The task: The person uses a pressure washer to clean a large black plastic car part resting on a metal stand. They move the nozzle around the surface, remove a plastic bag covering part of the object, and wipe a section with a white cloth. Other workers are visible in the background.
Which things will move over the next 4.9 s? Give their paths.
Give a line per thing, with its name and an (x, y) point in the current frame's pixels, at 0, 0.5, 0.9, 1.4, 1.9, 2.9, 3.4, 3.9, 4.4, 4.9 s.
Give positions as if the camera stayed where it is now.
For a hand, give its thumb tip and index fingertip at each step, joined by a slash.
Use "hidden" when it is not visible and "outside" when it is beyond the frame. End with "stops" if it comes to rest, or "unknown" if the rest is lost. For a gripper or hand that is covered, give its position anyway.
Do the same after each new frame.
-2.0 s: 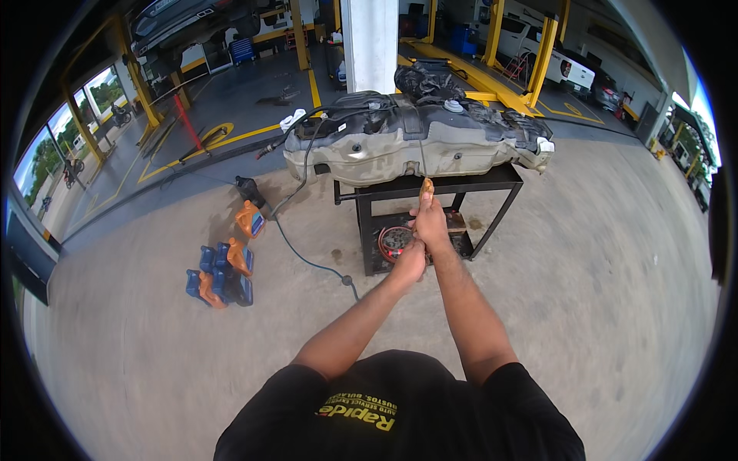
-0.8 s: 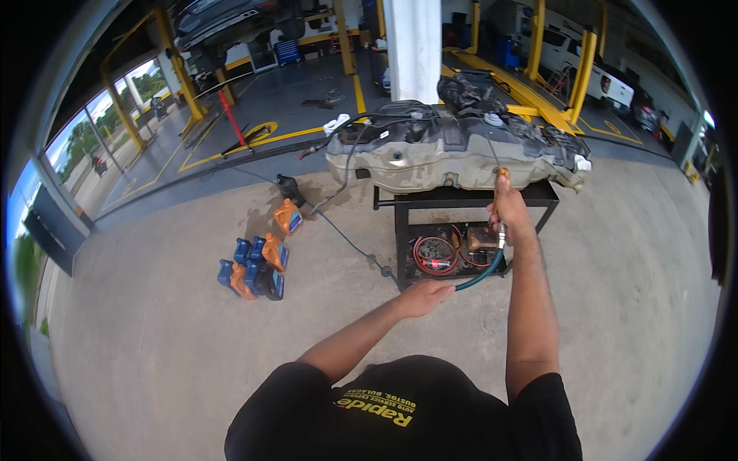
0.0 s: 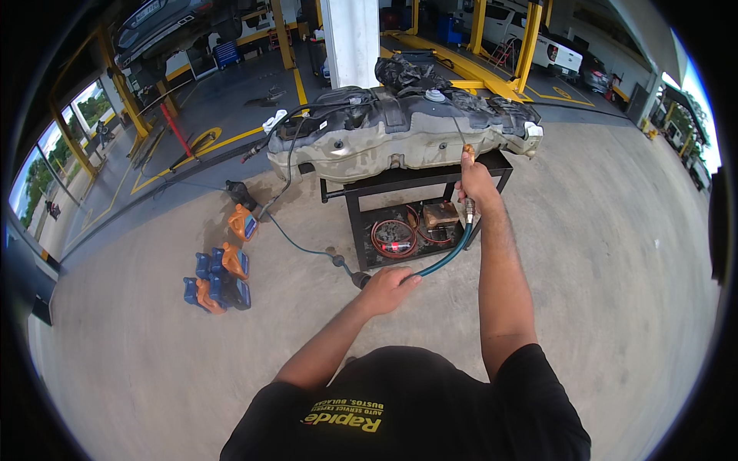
orange spray gun with long metal nozzle: (468, 156) (487, 160) (496, 154) (469, 121) (465, 116) (484, 123) (484, 126) (499, 123) (504, 122) (489, 122)
teal hose: (427, 272) (441, 269) (470, 264) (467, 225) (471, 207) (479, 209) (480, 213) (505, 224) (511, 231) (497, 230)
left hand: (418, 280)/(409, 283) (433, 275)/(431, 277) (464, 271)/(462, 271) (460, 237)/(459, 239) (463, 222)/(462, 222) (467, 221)/(462, 225) (468, 225)/(461, 231) (499, 229)/(492, 237) (519, 232)/(509, 247) (509, 231)/(501, 237)
right hand: (464, 153)/(461, 174) (480, 158)/(479, 179) (495, 151)/(490, 171) (470, 122)/(465, 142) (469, 115)/(465, 135) (486, 123)/(483, 140) (486, 126)/(482, 144) (500, 120)/(501, 142) (502, 119)/(498, 134) (486, 119)/(484, 133)

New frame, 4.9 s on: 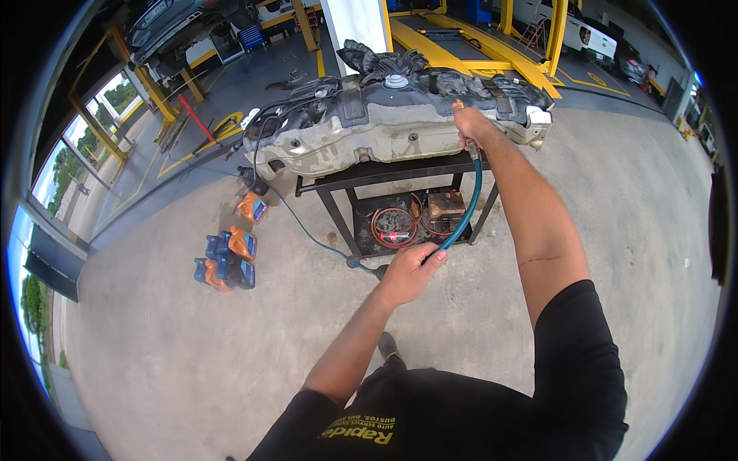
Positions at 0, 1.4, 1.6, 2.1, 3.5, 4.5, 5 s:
teal hose: (446, 244) (470, 219) (466, 217) (464, 222) (462, 205) (450, 211) (457, 217)
left hand: (443, 252)/(439, 256) (469, 223)/(467, 222) (464, 223)/(463, 221) (460, 227)/(460, 222) (463, 202)/(464, 203) (443, 213)/(444, 213) (453, 221)/(455, 214)

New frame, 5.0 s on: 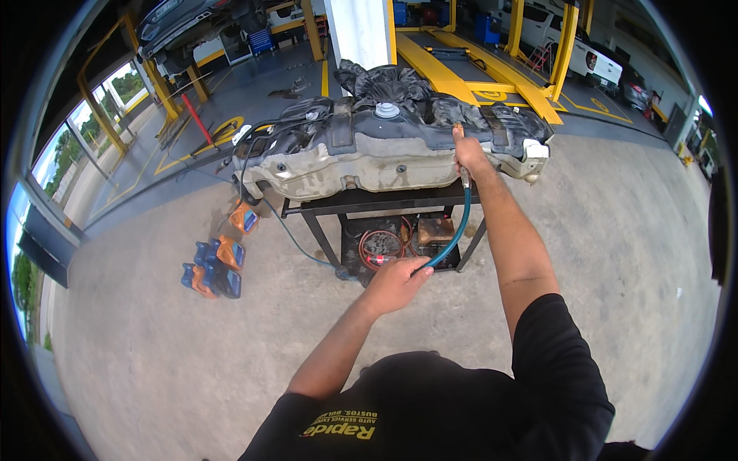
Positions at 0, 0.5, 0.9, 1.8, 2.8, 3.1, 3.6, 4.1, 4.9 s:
orange spray gun with long metal nozzle: (458, 129) (478, 150) (472, 175) (508, 250) (501, 298) (537, 247) (536, 200) (538, 186) (532, 170)
teal hose: (436, 262) (444, 278) (442, 317) (439, 345) (476, 379) (465, 334) (474, 297) (482, 282) (460, 270)
left hand: (428, 271)/(432, 262) (437, 286)/(443, 276) (431, 323)/(436, 316) (423, 317)/(425, 308) (494, 186)/(483, 178) (469, 238)/(463, 228) (314, 390)/(315, 396) (363, 350)/(363, 351) (418, 282)/(418, 267)
right hand: (453, 129)/(455, 152) (470, 149)/(470, 172) (472, 177)/(469, 200) (513, 256)/(497, 256) (514, 303)/(493, 302) (540, 251)/(521, 258) (546, 200)/(528, 214) (544, 183)/(527, 197) (540, 167)/(524, 184)

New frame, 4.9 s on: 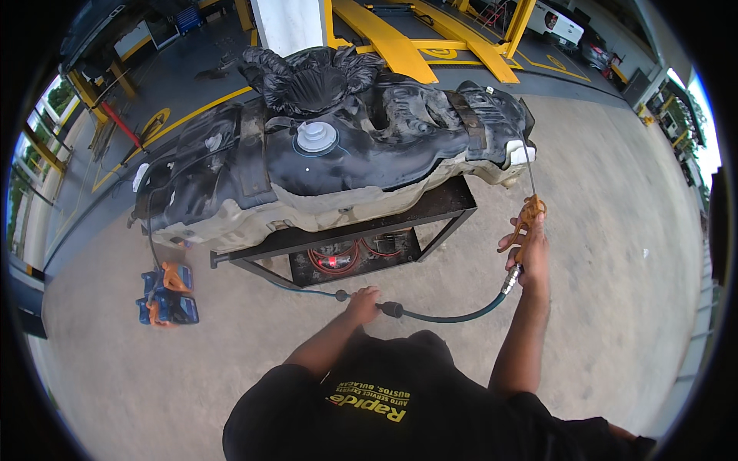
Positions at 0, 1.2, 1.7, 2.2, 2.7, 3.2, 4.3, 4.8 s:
orange spray gun with long metal nozzle: (532, 211) (515, 162) (475, 165) (457, 164) (473, 152) (542, 211) (541, 239) (551, 230)
teal hose: (432, 319) (431, 302) (429, 315) (426, 316) (423, 315) (466, 262) (473, 284) (479, 263)
black plastic bag: (311, 82) (311, 82) (311, 82) (311, 82) (311, 82) (311, 82) (337, 67) (340, 65)
left hand: (382, 313)/(380, 294) (368, 300)/(367, 296) (372, 296)/(364, 297) (369, 296)/(361, 295) (365, 302)/(360, 300) (382, 118)/(385, 114) (347, 94)/(340, 80) (337, 93)/(333, 83)
right hand: (545, 213)/(516, 223) (522, 161)/(499, 177) (486, 162)/(465, 182) (472, 160)/(454, 182) (483, 156)/(460, 172) (554, 216)/(527, 201) (550, 243)/(539, 233) (554, 230)/(540, 225)

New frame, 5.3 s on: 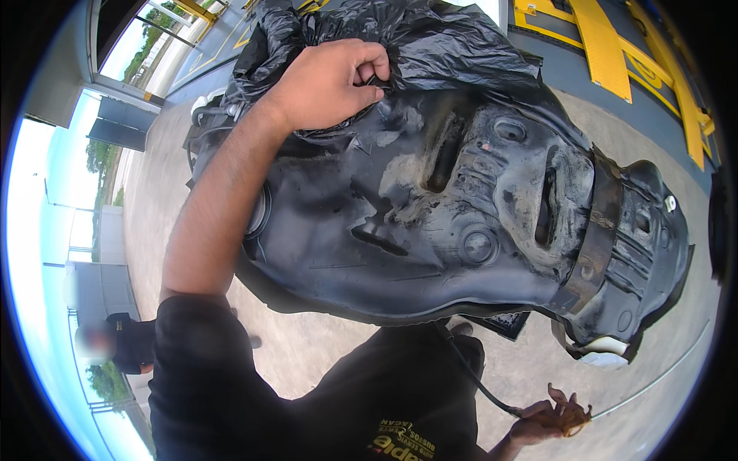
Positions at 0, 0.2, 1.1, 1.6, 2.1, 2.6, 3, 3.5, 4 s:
orange spray gun with long metal nozzle: (573, 421) (581, 415) (595, 413) (584, 415) (530, 416) (564, 403) (566, 408) (563, 452) outside
teal hose: (475, 381) (483, 383) (522, 411) (525, 423) (502, 423) (552, 415) (553, 451) outside (481, 460)
black plastic bag: (392, 44) (393, 47) (376, 49) (360, 49) stops
left hand: (375, 95)/(376, 77) (372, 95)/(373, 77) (369, 162)/(366, 92) (549, 359)/(568, 322) (380, 316)/(387, 314) (425, 345)/(416, 342) (423, 351)/(418, 347) (426, 354)/(423, 349) (381, 385)/(387, 382)
right hand: (565, 433)/(576, 395) (574, 428)/(583, 391) (586, 428)/(596, 392) (572, 429)/(584, 394) (534, 432)/(522, 405) (574, 410)/(570, 411) (564, 416)/(585, 419) outside outside

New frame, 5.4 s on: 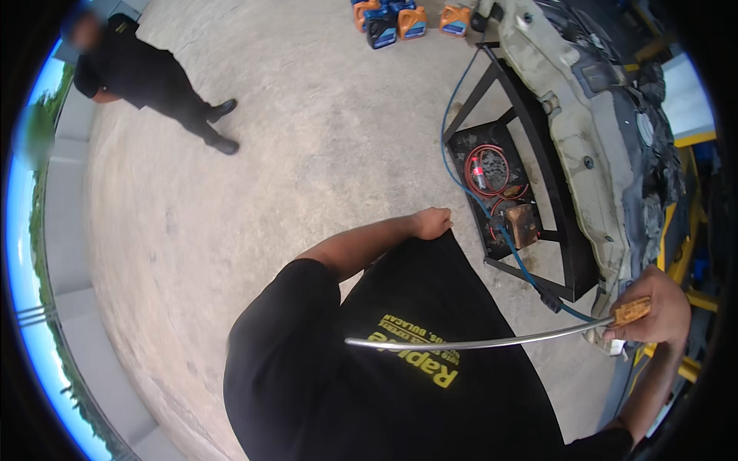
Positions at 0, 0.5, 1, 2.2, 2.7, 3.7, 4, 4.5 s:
orange spray gun with long metal nozzle: (630, 311) (591, 287) (584, 285) (589, 302) (567, 271) (559, 370) (516, 377) (460, 444)
teal hose: (533, 284) (602, 232) (573, 237) (585, 238) (528, 219) (473, 328) (469, 304) (399, 446)
left hand: (451, 225)/(443, 223) (445, 233)/(438, 231) (445, 234)/(437, 232) (441, 238)/(434, 237) (422, 229)/(419, 224) (459, 294)/(473, 279) (480, 377)/(524, 369) (426, 452)/(441, 435)
right hand: (606, 347)/(614, 322) (589, 317)/(601, 301) (589, 317)/(600, 302) (586, 339)/(593, 319) (574, 301)/(584, 292) (553, 361)/(548, 353) (519, 371)/(524, 357) (456, 420)/(462, 421)

